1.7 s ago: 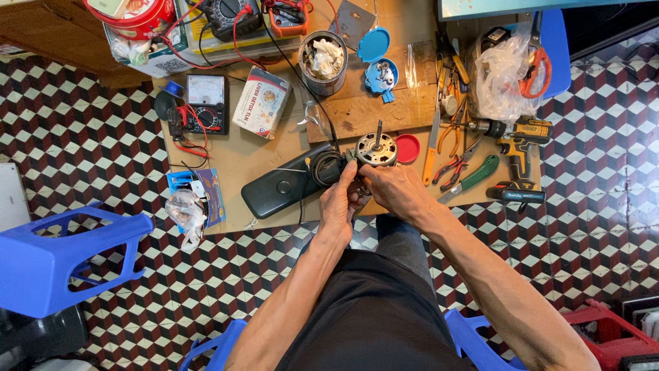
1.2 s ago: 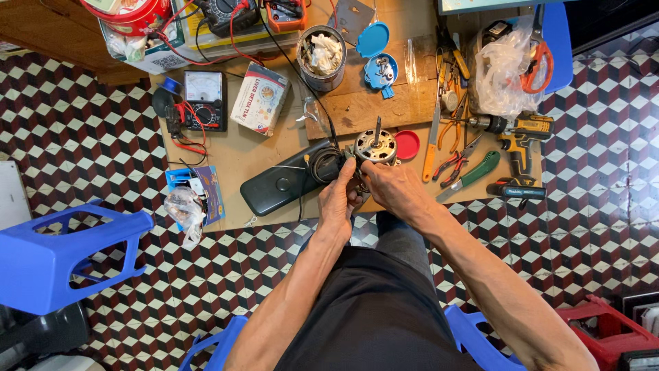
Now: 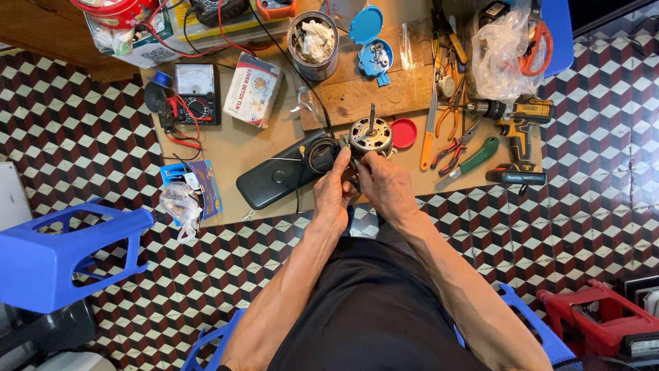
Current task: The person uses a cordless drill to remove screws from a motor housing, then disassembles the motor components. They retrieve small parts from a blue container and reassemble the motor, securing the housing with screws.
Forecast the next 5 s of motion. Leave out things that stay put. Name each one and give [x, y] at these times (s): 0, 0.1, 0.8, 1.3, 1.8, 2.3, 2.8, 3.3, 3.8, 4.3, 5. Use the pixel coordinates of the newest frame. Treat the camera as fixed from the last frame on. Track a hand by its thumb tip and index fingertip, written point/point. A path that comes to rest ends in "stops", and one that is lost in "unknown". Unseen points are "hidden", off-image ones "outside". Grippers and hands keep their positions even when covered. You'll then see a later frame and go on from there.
round metal fan motor with shaft: [371, 138] [370, 138] [370, 140] [370, 139] [370, 139] [370, 138] [368, 140] [356, 127] stops
left hand: [344, 154]/[348, 167] [344, 156]/[347, 167] [344, 156]/[348, 168] [344, 155]/[348, 167] [344, 156]/[348, 166] [343, 154]/[349, 165] [343, 151]/[348, 166] [327, 149]/[333, 152] [344, 154]/[333, 151] [346, 153]/[338, 150] [347, 151]/[340, 148]
right hand: [360, 167]/[366, 165] [359, 167]/[366, 165] [362, 174]/[364, 164] [360, 167]/[364, 164] [358, 169]/[362, 164] [356, 167]/[362, 164] [380, 126]/[371, 119] [356, 129]/[366, 113] [354, 125]/[360, 108] [355, 122]/[357, 112] [358, 120]/[359, 106]

